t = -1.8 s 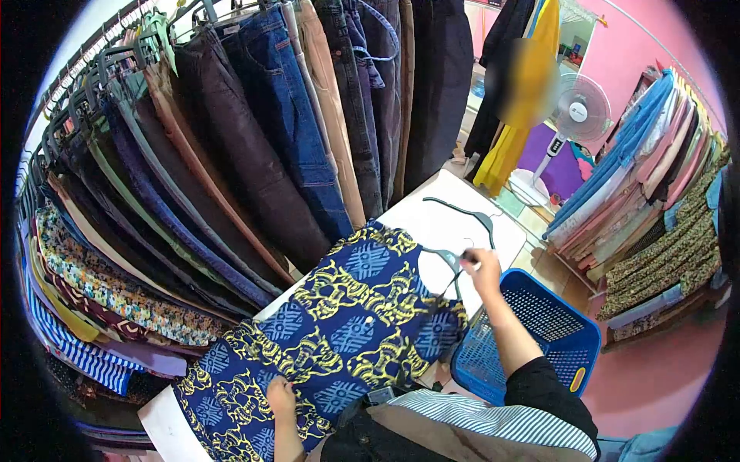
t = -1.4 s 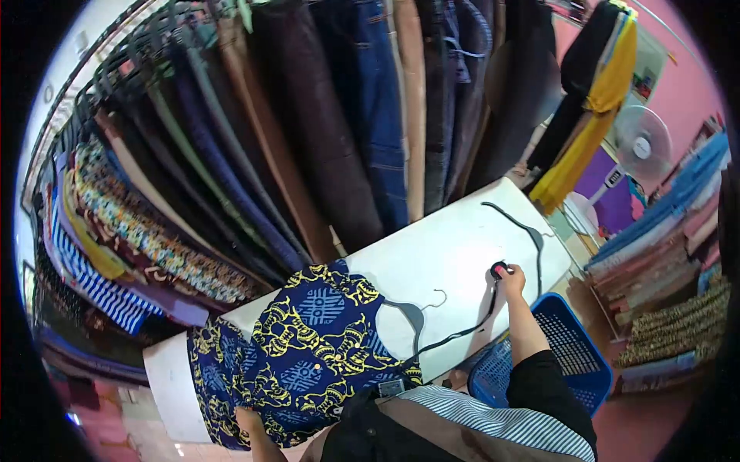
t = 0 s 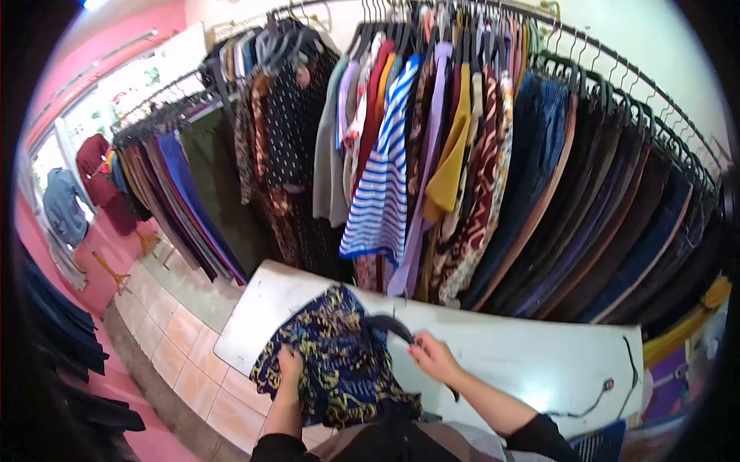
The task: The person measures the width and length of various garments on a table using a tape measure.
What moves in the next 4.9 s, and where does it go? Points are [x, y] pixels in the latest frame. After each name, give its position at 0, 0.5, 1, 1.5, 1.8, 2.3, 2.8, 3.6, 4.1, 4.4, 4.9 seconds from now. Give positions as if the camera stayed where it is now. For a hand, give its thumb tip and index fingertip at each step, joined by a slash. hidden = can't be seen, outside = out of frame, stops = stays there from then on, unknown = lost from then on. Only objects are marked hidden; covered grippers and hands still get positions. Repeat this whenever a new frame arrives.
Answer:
navy and yellow patterned dress on hanger: [330, 364] [307, 341] [308, 342] [307, 338] [308, 338] [322, 283] [293, 233] [308, 159] [301, 157] stops
sage green T-shirt dress on hanger: [330, 162] [330, 162] [330, 162] [330, 162] [330, 162] [330, 162] [330, 162] [330, 162] [330, 162] [314, 143] [302, 158]
left hand: [294, 352]/[289, 349] [319, 270]/[316, 263] [301, 271]/[292, 270] [259, 268]/[255, 276] [270, 262]/[264, 266] [275, 275]/[259, 259] [315, 330]/[320, 321] [270, 349]/[259, 336] [269, 348]/[259, 336] [270, 350]/[259, 336] [279, 349]/[263, 336]
right hand: [411, 349]/[412, 344] [366, 316]/[365, 315] [355, 363]/[356, 358] [387, 351]/[388, 343] [358, 329]/[362, 312] [402, 249]/[398, 239] [283, 102]/[287, 111] [298, 64]/[308, 68] [335, 54]/[344, 49] [339, 44]/[345, 45] [343, 70]/[345, 50]

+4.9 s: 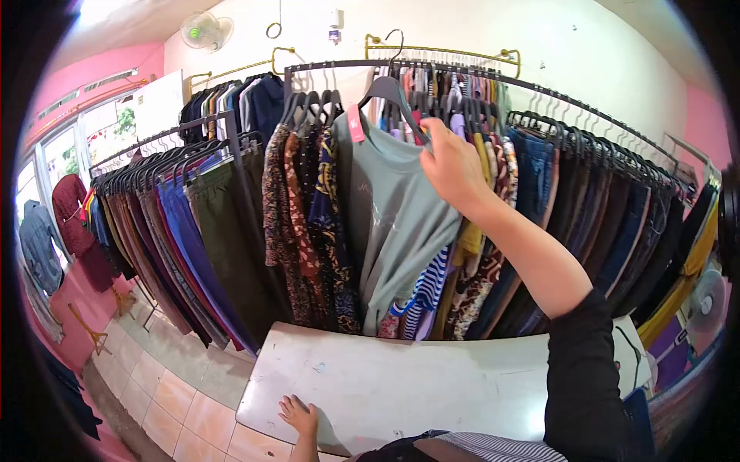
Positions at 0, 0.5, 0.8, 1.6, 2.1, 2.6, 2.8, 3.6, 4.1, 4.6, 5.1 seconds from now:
sage green T-shirt dress on hanger: [395, 219] [523, 277] [589, 337] [491, 453] [468, 437] [473, 433] [476, 414] [493, 398] [503, 394] [497, 393] [497, 393]
left hand: [312, 407]/[291, 397] [419, 372]/[384, 339] [470, 421]/[465, 409] outside [449, 446]/[442, 425] [455, 421]/[452, 398] [464, 385]/[461, 363] [420, 393]/[407, 380] [470, 403]/[463, 389] [447, 412]/[436, 396] [449, 410]/[441, 394]

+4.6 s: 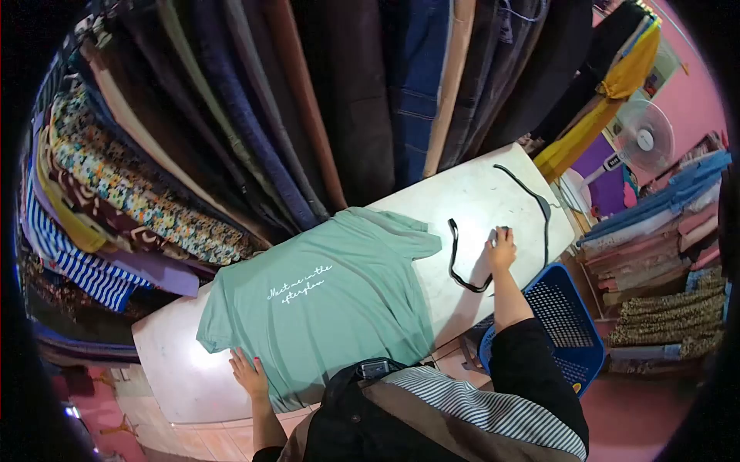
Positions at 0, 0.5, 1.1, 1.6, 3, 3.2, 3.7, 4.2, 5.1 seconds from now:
retractable tape measure with black strap: [502, 234] [502, 240] [425, 265] [330, 323] [410, 266] [413, 265] [415, 264] [357, 301] [372, 289]
sage green T-shirt dress on hanger: [324, 306] [324, 306] [324, 306] [324, 306] [324, 306] [324, 306] [324, 306] [324, 306] [298, 322]
left hand: [257, 361]/[237, 349] [256, 360]/[236, 347] [246, 341]/[228, 330] [319, 323]/[322, 320] [229, 345]/[226, 344] [229, 344]/[226, 343] [229, 344]/[226, 343] [301, 343]/[299, 337] [258, 373]/[234, 381]
right hand: [490, 244]/[497, 232] [499, 250]/[509, 235] [425, 275]/[424, 261] [335, 331]/[325, 316] [419, 265]/[407, 259] [422, 266]/[408, 259] [422, 265]/[410, 258] [362, 308]/[349, 299] [373, 294]/[373, 280]

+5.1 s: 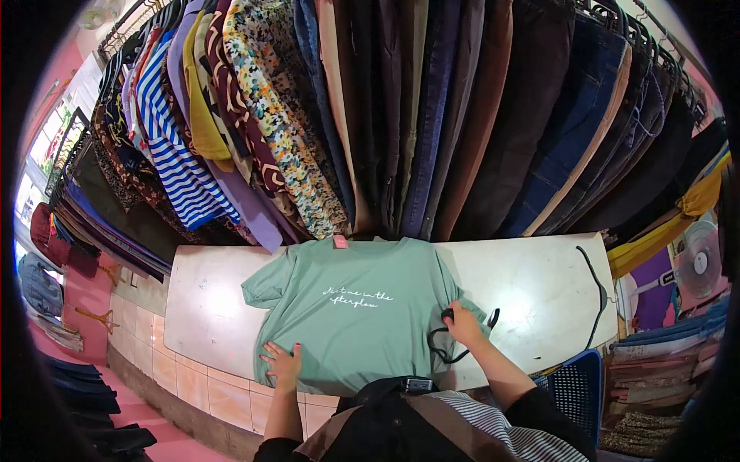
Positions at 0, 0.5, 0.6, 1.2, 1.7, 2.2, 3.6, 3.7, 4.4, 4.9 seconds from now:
retractable tape measure with black strap: [447, 314] [402, 303] [389, 289] [457, 337] [557, 331] [562, 324] [438, 328] [438, 329] [384, 323] [332, 339]
sage green T-shirt dress on hanger: [358, 318] [332, 325] [330, 325] [362, 324] [428, 311] [409, 312] [364, 315] stops
left hand: [299, 347]/[268, 344] [266, 360]/[242, 359] [265, 364]/[244, 367] [294, 310]/[268, 302] [409, 302]/[402, 281] [300, 299]/[282, 273] [222, 293]/[207, 284] [230, 310]/[220, 298] [245, 342]/[237, 322] [232, 331]/[222, 312]
right hand: [446, 319]/[452, 307] [400, 309]/[402, 294] [390, 292]/[391, 279] [457, 339]/[465, 328] [556, 328]/[563, 328] [560, 324]/[567, 324] [436, 327]/[445, 322] [437, 327]/[446, 321] [378, 325]/[388, 317] [328, 344]/[332, 332]

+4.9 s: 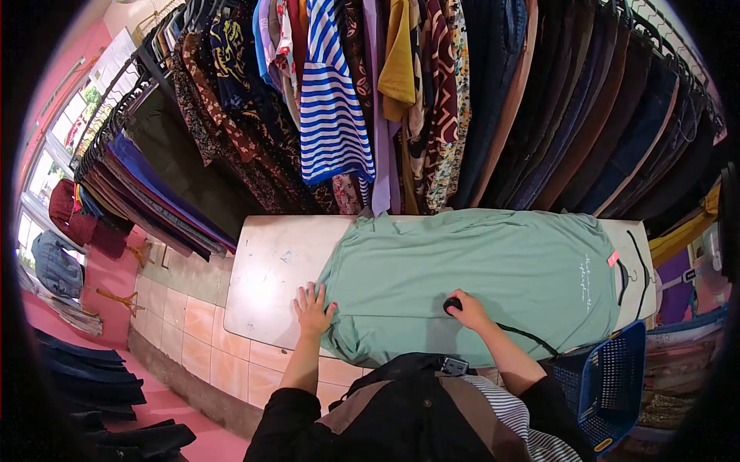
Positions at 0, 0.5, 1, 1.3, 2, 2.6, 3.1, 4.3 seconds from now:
retractable tape measure with black strap: [453, 305] [412, 300] [487, 297] [550, 294] [624, 278] [625, 278] [627, 281] [639, 294]
left hand: [329, 307]/[320, 286] [400, 301]/[403, 300] [309, 290]/[311, 291] [310, 289]/[307, 289] [299, 282]/[297, 288] [307, 282]/[300, 290] [341, 288]/[329, 292] [449, 294]/[447, 291]
right hand: [449, 311]/[452, 298] [414, 308]/[413, 296] [487, 302]/[488, 291] [548, 298]/[550, 289] [619, 289]/[619, 284] [621, 291]/[621, 284] [620, 291]/[620, 285] [637, 295]/[640, 298]

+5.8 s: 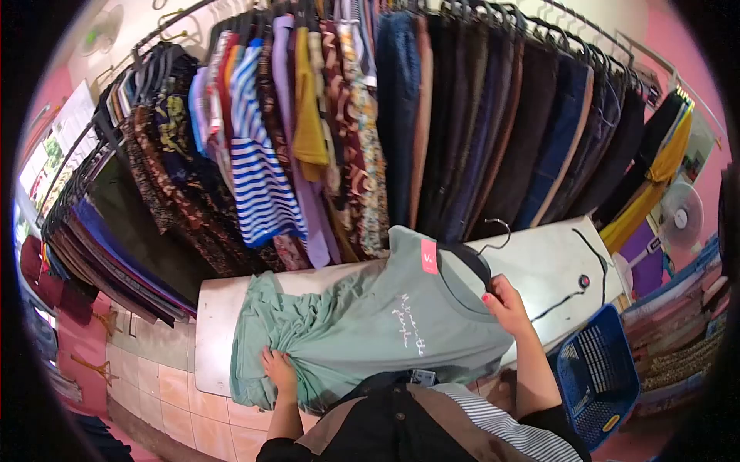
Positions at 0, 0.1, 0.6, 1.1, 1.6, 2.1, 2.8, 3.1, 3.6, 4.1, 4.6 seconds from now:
sage green T-shirt dress on hanger: [376, 335] [368, 333] [292, 253] [202, 218] [219, 268] [202, 169] [213, 167] stops
bright blue floral dress on hanger: [197, 115] [197, 115] [197, 115] [197, 115] [197, 115] [197, 115] [199, 107] [163, 110] [323, 206] [589, 336] [543, 418]
left hand: [282, 355]/[278, 355] [279, 356]/[275, 355] [267, 262]/[269, 255] [241, 335]/[229, 332] [242, 336]/[231, 330] [240, 335]/[230, 329] [239, 335]/[229, 328] [239, 336]/[229, 329] [264, 322]/[240, 314] [448, 347]/[443, 324] [462, 434]/[469, 420]
right hand: [483, 297]/[488, 293] [470, 300]/[474, 295] [182, 216]/[169, 178] [128, 112]/[144, 85] [117, 212]/[129, 163] [177, 45]/[179, 39] [203, 53]/[208, 46] [177, 46]/[177, 30] [551, 196]/[569, 119] unknown

